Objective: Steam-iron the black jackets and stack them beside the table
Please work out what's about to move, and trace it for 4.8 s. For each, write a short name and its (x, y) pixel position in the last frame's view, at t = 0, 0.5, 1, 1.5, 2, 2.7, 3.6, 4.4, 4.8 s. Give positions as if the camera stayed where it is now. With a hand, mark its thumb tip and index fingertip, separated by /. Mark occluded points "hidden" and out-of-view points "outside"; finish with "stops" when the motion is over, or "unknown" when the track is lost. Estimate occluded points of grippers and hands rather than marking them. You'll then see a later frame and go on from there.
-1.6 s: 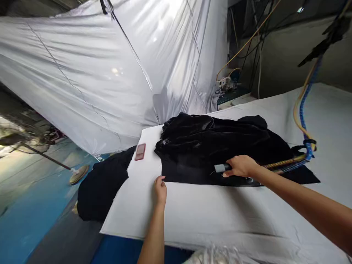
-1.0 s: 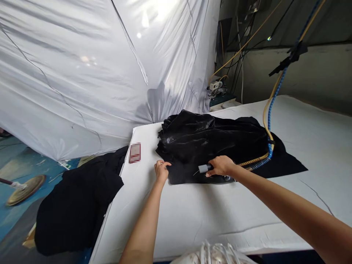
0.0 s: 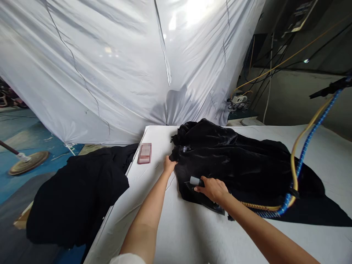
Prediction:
steam iron with grey handle: (207, 196) (200, 190) (190, 177) (187, 189) (200, 185) (218, 207) (203, 189) (198, 185) (219, 199)
black jacket with shiny lining: (242, 170) (240, 167) (239, 169) (239, 169) (239, 169) (239, 169) (237, 166) (235, 165) (232, 167)
left hand: (177, 161)/(173, 158) (176, 155)/(175, 149) (159, 176)/(158, 173) (155, 184)/(156, 179) (157, 187)/(159, 181) (176, 176)/(177, 171) (177, 167)/(181, 159) (174, 159)/(181, 156) (175, 161)/(181, 157)
right hand: (196, 187)/(201, 183) (188, 174)/(197, 176) (176, 164)/(185, 165) (173, 173)/(183, 172) (186, 167)/(195, 169) (206, 191)/(213, 189) (192, 174)/(200, 175) (187, 168)/(195, 172) (205, 181)/(214, 184)

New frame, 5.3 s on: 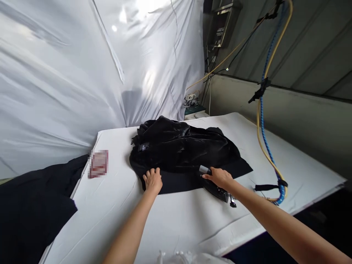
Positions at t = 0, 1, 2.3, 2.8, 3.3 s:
steam iron with grey handle: (217, 186) (256, 176) (260, 153) stops
black jacket with shiny lining: (184, 154) (198, 154) (214, 156) (214, 154) (194, 141)
left hand: (159, 177)/(159, 172) (186, 172)/(187, 167) (188, 186)/(190, 180) (182, 185)/(186, 183) (169, 161)/(171, 160)
right hand: (202, 174)/(209, 174) (245, 171)/(244, 168) (245, 140)/(243, 138) unknown

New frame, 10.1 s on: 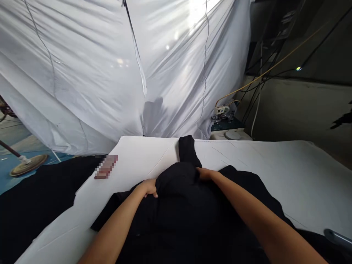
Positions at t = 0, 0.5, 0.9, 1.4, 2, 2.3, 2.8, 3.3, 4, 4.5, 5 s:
black jacket with shiny lining: (193, 216) (188, 207) (189, 209) (185, 204) (190, 205) (193, 201) (194, 200) (189, 199) (188, 205) (188, 205) (179, 212)
left hand: (155, 196)/(158, 185) (162, 175)/(159, 166) (170, 188)/(166, 178) (171, 190)/(169, 178) (180, 183)/(175, 170) (168, 180)/(166, 168) (143, 171)/(141, 165) (140, 174)/(136, 172) (160, 189)/(161, 177) (169, 204)/(165, 191) (169, 219)/(161, 205)

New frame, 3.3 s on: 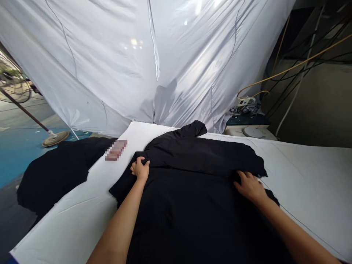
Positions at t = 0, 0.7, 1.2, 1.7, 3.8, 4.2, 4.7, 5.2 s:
black jacket with shiny lining: (195, 194) (193, 199) (193, 199) (185, 206) (198, 206) (195, 211) (198, 210) (199, 204)
left hand: (147, 162)/(144, 159) (167, 180)/(168, 168) (175, 197)/(172, 183) (173, 211)/(167, 196) unknown
right hand: (236, 179)/(239, 171) (232, 183)/(233, 175) (247, 208)/(250, 194) outside (263, 176)/(263, 175) (260, 179)/(263, 179) (254, 176)/(254, 177) (263, 163)/(262, 159)

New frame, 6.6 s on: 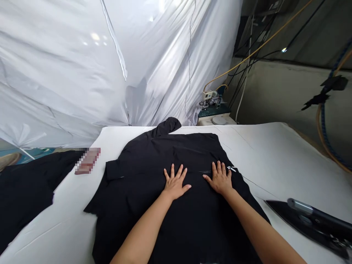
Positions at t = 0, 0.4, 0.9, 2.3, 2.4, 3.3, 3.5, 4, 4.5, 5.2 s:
steam iron with grey handle: (311, 224) (337, 242) hidden (233, 181) (219, 179) (149, 173) (138, 180) (122, 172) (104, 172) (119, 189)
black jacket with shiny lining: (176, 194) (176, 194) (176, 194) (176, 194) (176, 194) (165, 192) (162, 191) (155, 188) (162, 184) (156, 189)
left hand: (191, 186)/(188, 169) (196, 188)/(189, 170) (181, 181)/(177, 169) (157, 191)/(145, 171) unknown
right hand: (204, 174)/(213, 163) (288, 207)/(290, 200) unknown

